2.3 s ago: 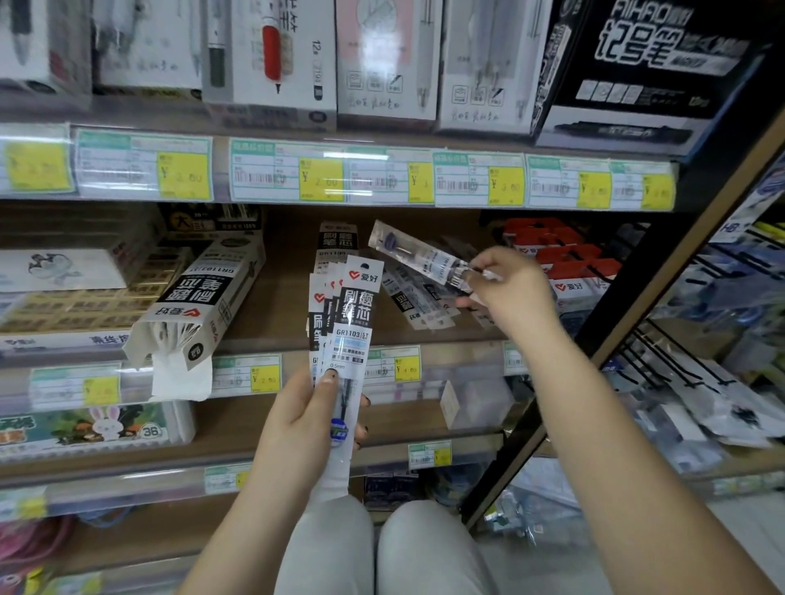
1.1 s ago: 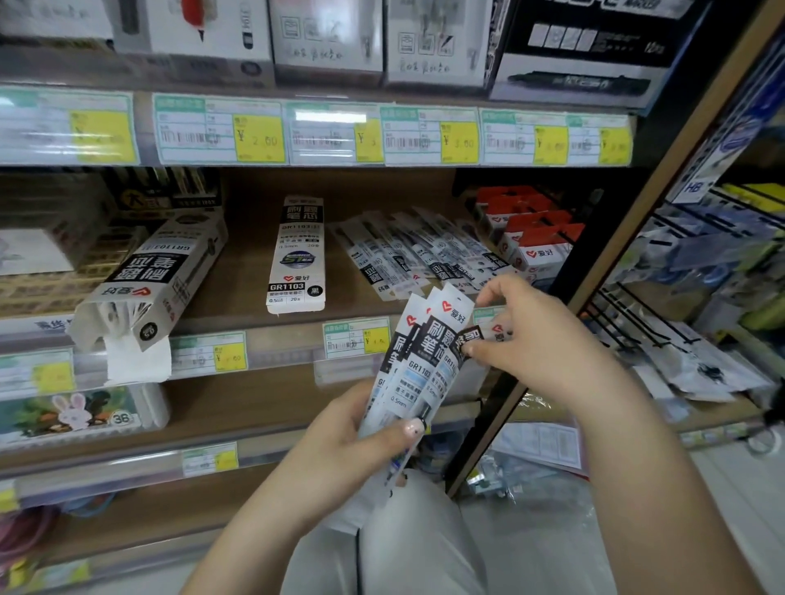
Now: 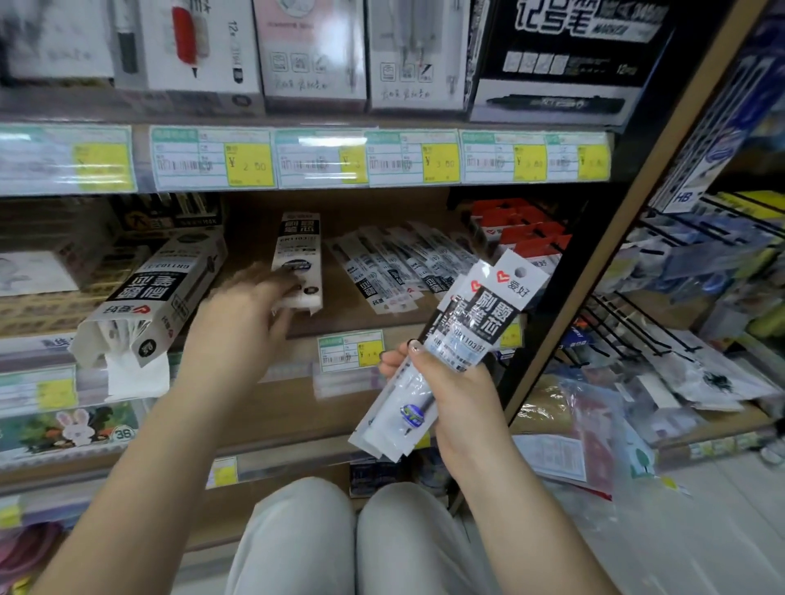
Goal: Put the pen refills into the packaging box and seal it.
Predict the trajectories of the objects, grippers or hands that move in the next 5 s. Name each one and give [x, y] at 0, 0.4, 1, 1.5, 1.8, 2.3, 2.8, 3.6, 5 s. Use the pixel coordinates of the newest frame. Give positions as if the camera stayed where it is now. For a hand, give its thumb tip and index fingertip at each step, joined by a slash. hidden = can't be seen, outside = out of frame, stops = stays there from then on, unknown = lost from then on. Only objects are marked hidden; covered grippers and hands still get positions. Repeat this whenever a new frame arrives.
white GR1103 refill box: [298, 260] [290, 258] [399, 422] [399, 450] [407, 449] [420, 462] [408, 393] [418, 438] [430, 449]
bunch of pen refill packets: [448, 356] [433, 356] [479, 370] [443, 398] [456, 398] [448, 399] [465, 400] [480, 421] [455, 330]
left hand: [280, 315]/[291, 278] [235, 255]/[249, 240] [387, 360]/[400, 358] [384, 389]/[393, 394] [384, 390]/[385, 370] [428, 438]/[431, 428] [413, 500]/[410, 444] [404, 464]/[410, 459] [411, 480]/[425, 454]
right hand: [404, 348]/[399, 344] [390, 348]/[388, 339] [429, 365]/[428, 357] [414, 417]/[426, 421] [430, 417]/[439, 425] [421, 417]/[435, 413] [428, 411]/[437, 413] [435, 433]/[448, 426] [399, 357]/[435, 301]

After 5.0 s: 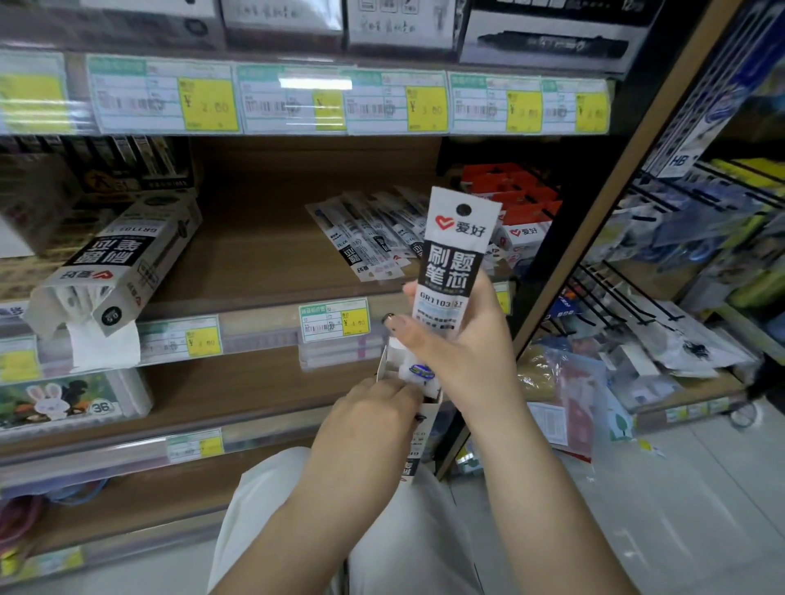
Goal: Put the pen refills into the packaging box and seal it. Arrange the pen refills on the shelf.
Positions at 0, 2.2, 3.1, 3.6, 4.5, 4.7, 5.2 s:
white GR1103 refill box: [416, 417] [257, 247] [244, 249] [248, 255] stops
bunch of pen refill packets: [351, 243] [351, 243] [341, 216] [345, 214] [373, 191] [378, 201] [371, 370]
left hand: [397, 448]/[411, 423] [250, 286]/[258, 283] [254, 313]/[243, 341] [218, 333]/[223, 360] [313, 304]/[299, 341] [345, 313]/[327, 349] [369, 314]/[437, 361]
right hand: [382, 322]/[421, 263] [498, 251]/[479, 236] [357, 261]/[357, 235] [384, 242]/[377, 246] [409, 217]/[409, 213] [439, 240]/[431, 223] [452, 334]/[428, 322]

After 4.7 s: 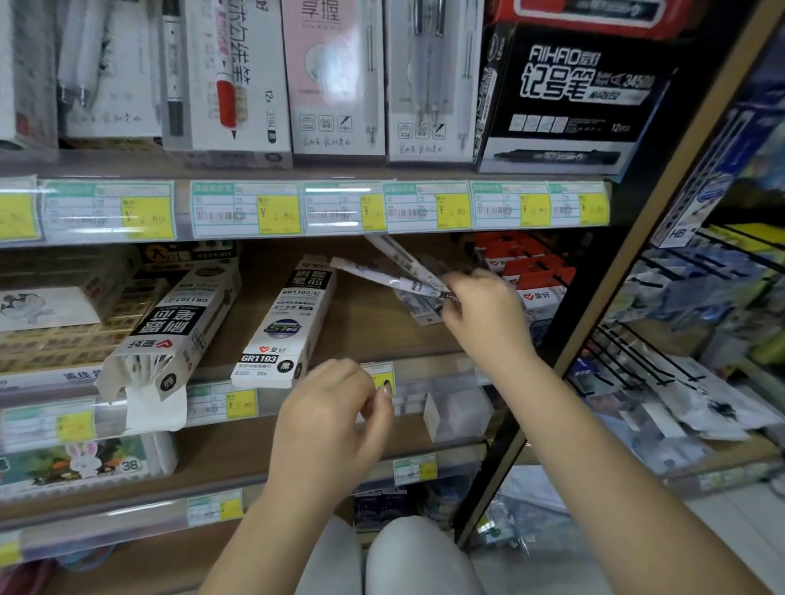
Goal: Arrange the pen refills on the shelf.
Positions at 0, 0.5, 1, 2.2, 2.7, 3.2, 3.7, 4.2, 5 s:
bunch of pen refill packets: [405, 275] [403, 437] [414, 488] [427, 489] [428, 441] [415, 439] [376, 397] [360, 359] [367, 405]
left hand: [378, 381]/[361, 415] [399, 381]/[462, 427] [424, 508]/[446, 490] [424, 449]/[449, 483] [460, 438]/[461, 479] [403, 428]/[435, 464] [377, 405]/[393, 414] [365, 360]/[380, 362] [374, 401]/[389, 407]
right hand: [460, 308]/[452, 293] [476, 401]/[453, 389] [486, 414]/[454, 394] [480, 463]/[485, 467] [413, 405]/[415, 393] [395, 419]/[381, 427] [416, 315]/[401, 329] [421, 300]/[412, 302] [488, 342]/[479, 332]

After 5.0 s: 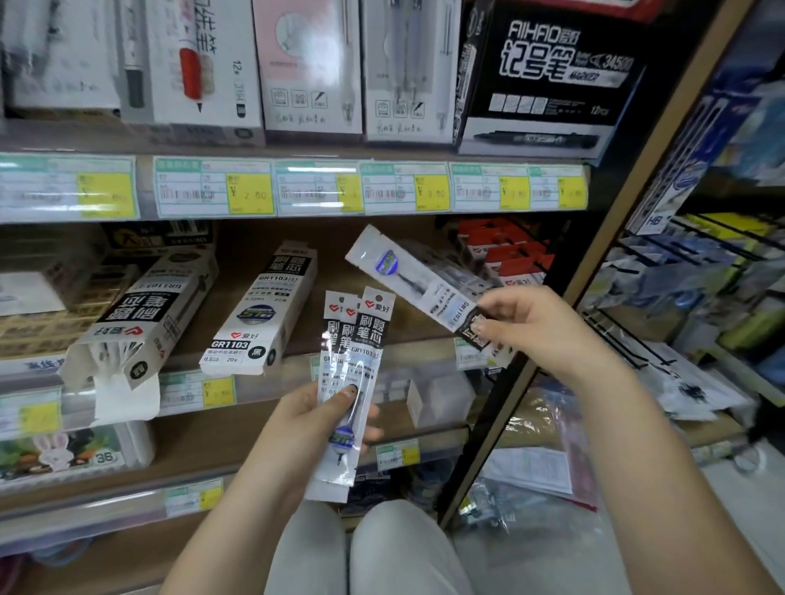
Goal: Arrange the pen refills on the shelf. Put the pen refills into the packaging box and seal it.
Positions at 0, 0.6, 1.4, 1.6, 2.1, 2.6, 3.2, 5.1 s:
white GR1103 refill box: [263, 309] [263, 309] [263, 309] [263, 309] [263, 309] [263, 309] [263, 309] [352, 459]
bunch of pen refill packets: [347, 390] [382, 423] [381, 412] [372, 400] [340, 336] [337, 357] [366, 377] [480, 381]
pen refill packet: [429, 292] [425, 436] [393, 410] [380, 396] hidden hidden hidden hidden
pen refill packet: hidden hidden hidden hidden [416, 262] [407, 268] [393, 371] hidden
left hand: [354, 386]/[369, 392] [410, 441]/[415, 445] [371, 402]/[388, 454] [378, 402]/[373, 433] [341, 340]/[358, 345] [342, 355]/[359, 361] [367, 372]/[382, 371] [330, 399]/[340, 404]
right hand: [468, 327]/[459, 317] [444, 389]/[456, 377] [392, 365]/[382, 363] [375, 361]/[353, 373] [437, 283]/[423, 283] [420, 283]/[421, 279] [412, 330]/[373, 306] [432, 380]/[428, 381]

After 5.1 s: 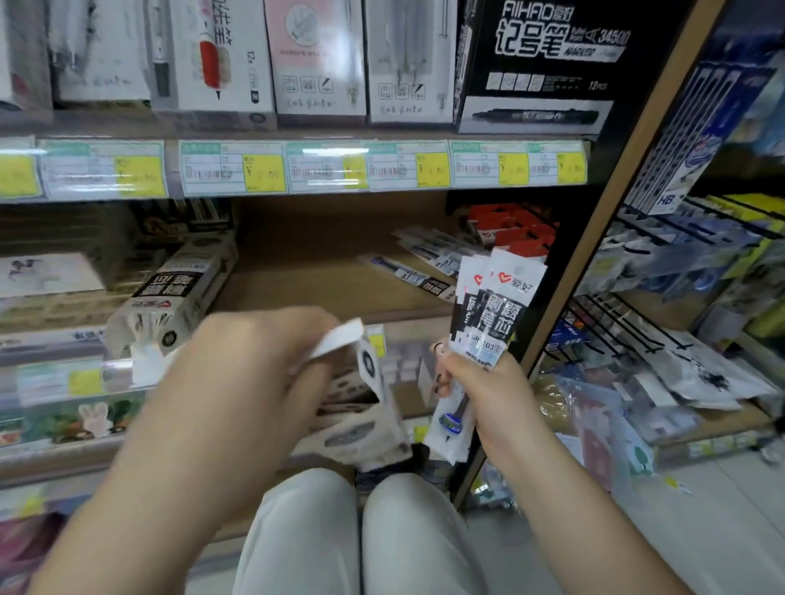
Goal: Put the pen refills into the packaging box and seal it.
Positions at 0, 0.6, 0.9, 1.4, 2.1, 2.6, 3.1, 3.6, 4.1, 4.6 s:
white GR1103 refill box: [356, 405] [414, 449] [418, 449] [426, 446] [421, 438] [423, 429] [433, 435] [441, 449] [449, 451] [449, 451]
bunch of pen refill packets: [481, 350] [466, 379] [472, 378] [476, 377] [483, 374] [598, 322] [511, 308] [478, 343] [475, 361] [447, 379]
left hand: [335, 351]/[345, 359] [413, 399]/[401, 363] [397, 400]/[376, 413] [422, 470]/[415, 431] [391, 523]/[406, 440] [414, 511]/[419, 444] [431, 508]/[435, 447] [421, 496]/[428, 429] [430, 497]/[434, 439] [430, 495]/[435, 436]
right hand: [436, 350]/[432, 350] [433, 388]/[432, 393] [442, 387]/[443, 393] [443, 384]/[447, 391] [447, 383]/[439, 380] [529, 313]/[537, 320] [446, 313]/[450, 316] [419, 377]/[428, 370] [431, 377]/[441, 357] [426, 391]/[439, 371]

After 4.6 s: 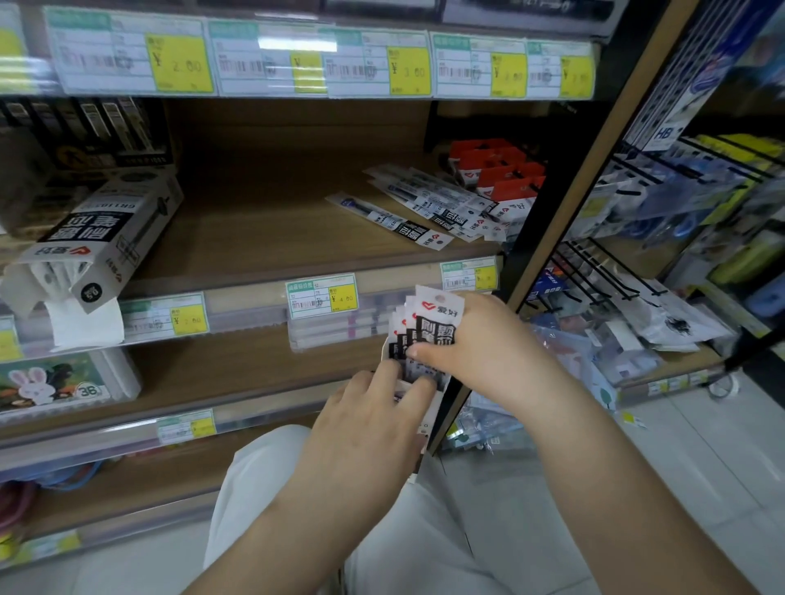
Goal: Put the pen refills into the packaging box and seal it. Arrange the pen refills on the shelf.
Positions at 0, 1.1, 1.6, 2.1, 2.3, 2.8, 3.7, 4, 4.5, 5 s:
white GR1103 refill box: [427, 407] [407, 415] [407, 412] [409, 413] [416, 412] [413, 411] [249, 242] [233, 219] [253, 217] [250, 210]
small bunch of pen refill packets: [389, 221] [389, 221] [389, 221] [389, 221] [389, 221] [389, 221] [389, 221] [382, 214] [394, 199] [391, 195]
left hand: [408, 452]/[413, 394] [378, 419]/[387, 398] [379, 421]/[387, 400] [385, 419]/[394, 401] [391, 416]/[397, 402] [396, 433]/[400, 392] [232, 270]/[219, 255] [205, 242]/[205, 249] [255, 291]/[242, 290] [250, 302]/[254, 308]
right hand: [403, 347]/[417, 325] [415, 341]/[413, 342] [410, 339]/[406, 334] [412, 356]/[417, 349] [430, 336]/[416, 322] [430, 346]/[423, 343] [440, 235]/[440, 252] [399, 213]/[416, 184] [416, 219]/[410, 195] [423, 215]/[415, 205]

